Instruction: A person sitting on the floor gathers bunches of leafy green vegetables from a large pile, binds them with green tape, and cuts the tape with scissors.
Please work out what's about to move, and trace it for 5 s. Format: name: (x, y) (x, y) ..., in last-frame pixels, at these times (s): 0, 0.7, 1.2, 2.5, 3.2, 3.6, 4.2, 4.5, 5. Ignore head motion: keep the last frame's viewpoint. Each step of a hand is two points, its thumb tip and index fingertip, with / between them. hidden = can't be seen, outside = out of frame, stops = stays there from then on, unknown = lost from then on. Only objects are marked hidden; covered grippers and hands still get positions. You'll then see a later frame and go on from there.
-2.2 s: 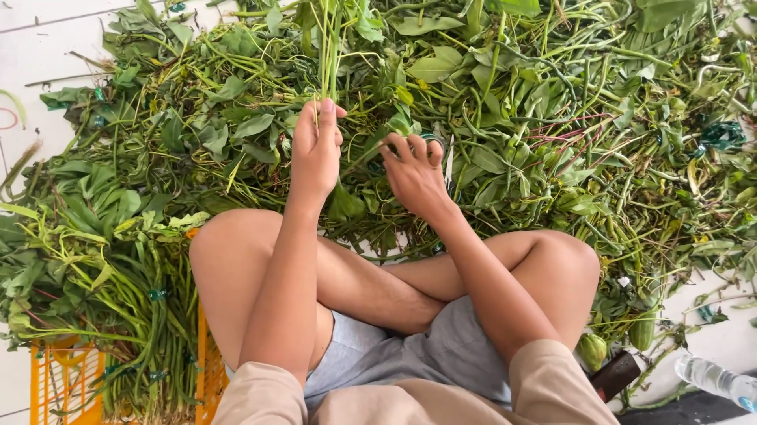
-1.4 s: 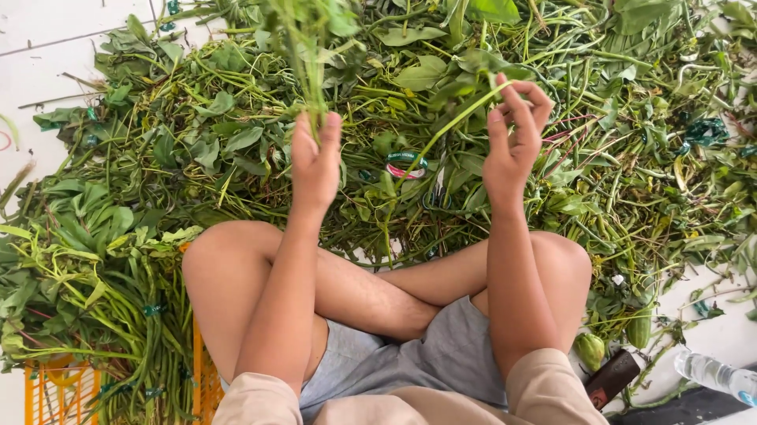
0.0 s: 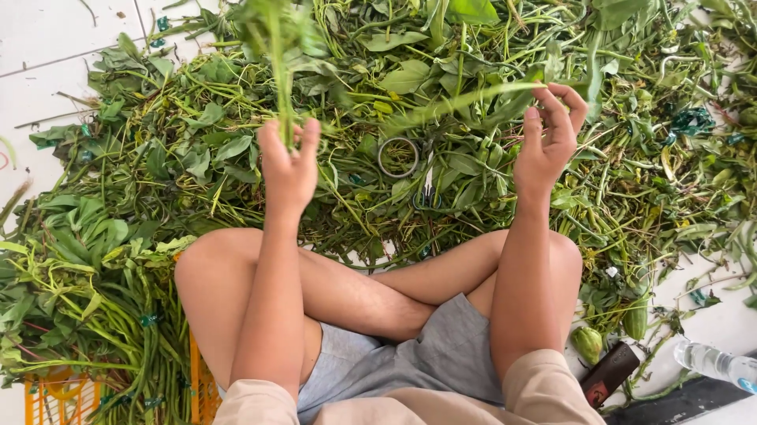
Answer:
bunch of leafy greens: (280, 59) (433, 103) (384, 74) (407, 114) (402, 98) stops
left hand: (313, 115)/(301, 126) (415, 175)/(406, 191) (382, 159)/(379, 165) (400, 182)/(410, 203) stops
right hand: (531, 106)/(536, 83) (443, 136)/(443, 121) (435, 148)/(430, 132) (439, 168)/(432, 158) (526, 108)/(538, 102) (518, 113)/(530, 106) (514, 106)/(525, 94) (517, 105)/(523, 98) (498, 115)/(508, 107)

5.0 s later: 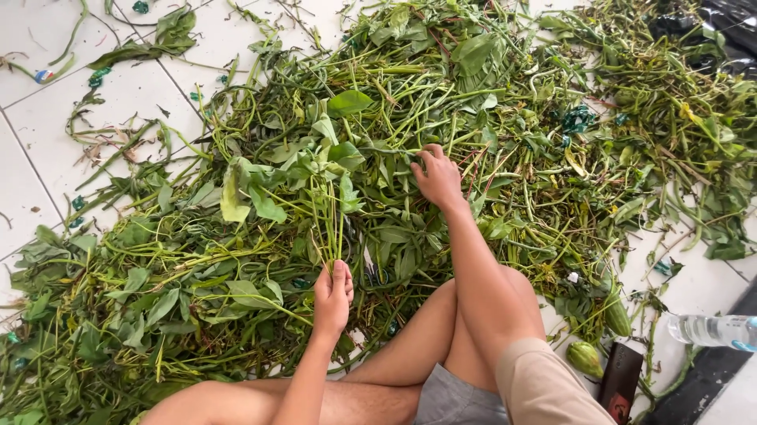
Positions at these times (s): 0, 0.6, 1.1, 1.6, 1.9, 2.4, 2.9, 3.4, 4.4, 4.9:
bunch of leafy greens: (315, 189) (306, 188) (307, 187) (293, 185) (280, 183) (261, 187) (265, 186) (352, 176) (191, 171) (354, 182)
red-stemmed leafy sprig: (420, 218) (420, 218) (444, 194) (451, 189) (453, 150) (336, 192) (367, 184) (353, 197) hidden hidden
left hand: (336, 261)/(350, 279) (328, 258)/(343, 275) (329, 257)/(345, 274) (319, 251)/(338, 266) (312, 249)/(330, 263) (296, 244)/(316, 257) (307, 242)/(326, 254) (397, 260)/(369, 247) (331, 246)/(331, 235) (360, 264)/(360, 252)
right hand: (411, 165)/(418, 155) (400, 184)/(414, 167) (454, 190)/(449, 183) (465, 161)/(452, 153) (506, 117)/(510, 116) (364, 193)/(368, 203) (412, 187)/(407, 195) (385, 205)/(379, 213) (342, 243)/(338, 219) (348, 250)/(325, 223)

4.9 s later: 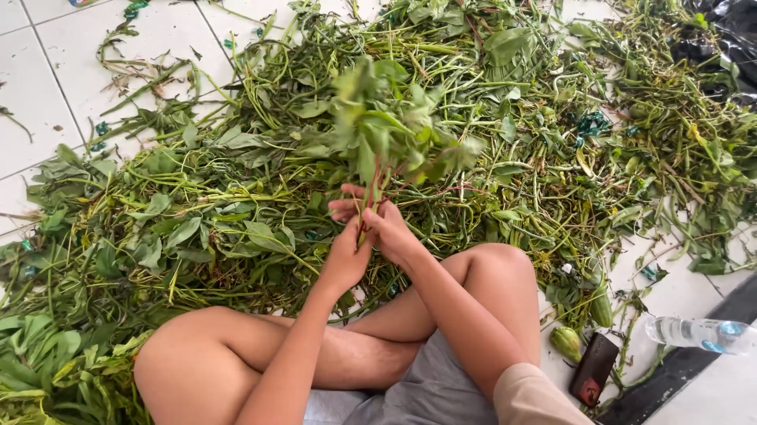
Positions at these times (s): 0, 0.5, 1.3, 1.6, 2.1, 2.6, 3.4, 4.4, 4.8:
bunch of leafy greens: (381, 148) (392, 155) (255, 113) (239, 115) (238, 121) (247, 125) (325, 136) (347, 141) (329, 142)
roll of green tape: (346, 207) (346, 207) (346, 207) (346, 207) (328, 194) (324, 198) (332, 219) (350, 222) (351, 217)
left hand: (374, 228)/(375, 218) (371, 232)/(370, 224) (286, 189)/(289, 204) (271, 190)/(274, 207) (276, 190)/(276, 205) (303, 197)/(290, 207) (340, 228)/(322, 222) (330, 233)/(325, 224) (317, 230)/(309, 228)
right hand: (367, 211)/(345, 185) (360, 202)/(360, 197) (350, 212)/(343, 203) (340, 231)/(344, 221) (340, 217)/(343, 209) (334, 222)/(332, 214) (344, 208)/(341, 203) (394, 185)/(396, 184) (389, 201)/(387, 202)

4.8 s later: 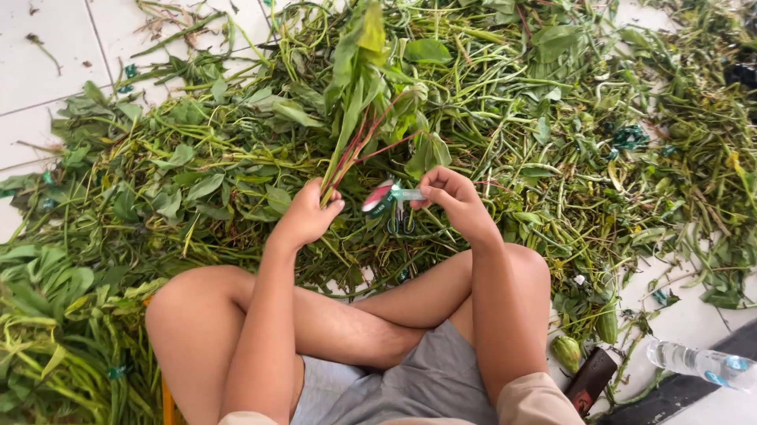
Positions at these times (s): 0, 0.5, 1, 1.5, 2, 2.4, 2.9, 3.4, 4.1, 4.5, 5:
bunch of leafy greens: (367, 118) (381, 123) (391, 125) (397, 131) (398, 131) (394, 132) (391, 135) (391, 134) (401, 128) (404, 118) (390, 103)
roll of green tape: (380, 198) (385, 216) (374, 211) (373, 209) (371, 206) (378, 207) (380, 208) (380, 210) (342, 188) (317, 161) (339, 163)
left hand: (341, 206)/(333, 203) (359, 205)/(346, 190) (362, 211)/(353, 197) (371, 206)/(360, 199) (376, 217)/(355, 186) (373, 214)/(363, 201) (374, 215)/(368, 206) (372, 216)/(368, 208) (372, 209)/(363, 198) (364, 196)/(353, 193) (359, 185)/(347, 189)
right hand: (421, 187)/(418, 188) (391, 197)/(389, 197) (374, 191)/(371, 202) (371, 190)/(364, 199) (377, 184)/(361, 188) (385, 168)/(374, 162) (353, 206)/(375, 195) (374, 202)/(379, 193) (326, 179)/(325, 171) (311, 164)/(310, 151) (345, 159)/(349, 144)

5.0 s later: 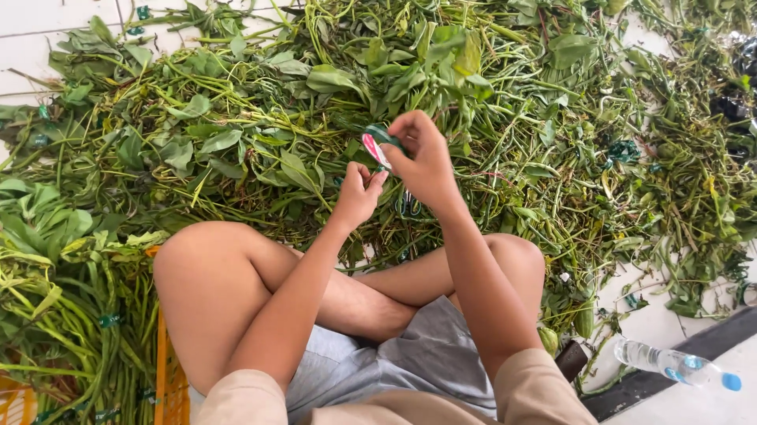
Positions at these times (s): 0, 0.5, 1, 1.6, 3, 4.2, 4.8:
bunch of leafy greens: (426, 94) (422, 103) (423, 122) (422, 135) (424, 133) (422, 132) (422, 127)
roll of green tape: (380, 148) (412, 192) (395, 206) (396, 209) (402, 207) (406, 201) (407, 199)
small scissors: (407, 201) (407, 201) (407, 201) (407, 201) (468, 217) (468, 205) (409, 224)
left hand: (383, 173)/(369, 176) (384, 176)/(387, 182) (395, 189)/(382, 193) (396, 199)/(377, 195) (398, 198)/(376, 192) (397, 193)/(374, 190) (391, 183)/(379, 191)
right hand: (387, 145)/(393, 130) (421, 177)/(414, 172) (394, 198)/(394, 189) (408, 206)/(421, 212) (477, 229)/(482, 240) (483, 208)/(450, 222) (414, 224)/(399, 245)

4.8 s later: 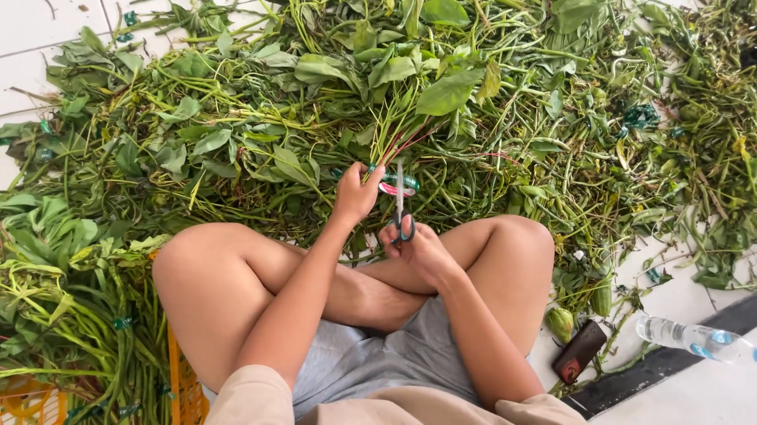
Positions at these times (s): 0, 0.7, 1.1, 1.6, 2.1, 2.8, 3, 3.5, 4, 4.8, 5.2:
bunch of leafy greens: (412, 109) (412, 109) (412, 108) (412, 107) (410, 107) (414, 108) (417, 111) (390, 72) (353, 87) outside (33, 328)
roll of green tape: (400, 185) (400, 185) (401, 184) (399, 182) (398, 182) (400, 218) (400, 218) (400, 218) (400, 218) hidden hidden
small scissors: (400, 213) (385, 212) (384, 208) (383, 208) (381, 207) (384, 209) (386, 210) (403, 194) (400, 200) (380, 209) (372, 212)
left hand: (384, 170)/(373, 179) (376, 165)/(374, 177) (378, 165)/(374, 178) (377, 166)/(373, 178) (378, 166)/(373, 178) (378, 166)/(372, 181) (384, 170)/(367, 170) (365, 150)/(353, 147) (348, 159)/(330, 159) outside (69, 416)/outside
right hand: (406, 211)/(393, 234) (395, 212)/(372, 238) (397, 205)/(373, 230) (392, 205)/(372, 230) (388, 206)/(372, 231) (390, 208)/(378, 234) (389, 208)/(379, 236) (403, 209)/(408, 217) (405, 212)/(415, 219) (381, 209)/(387, 212) (382, 217)/(387, 216)

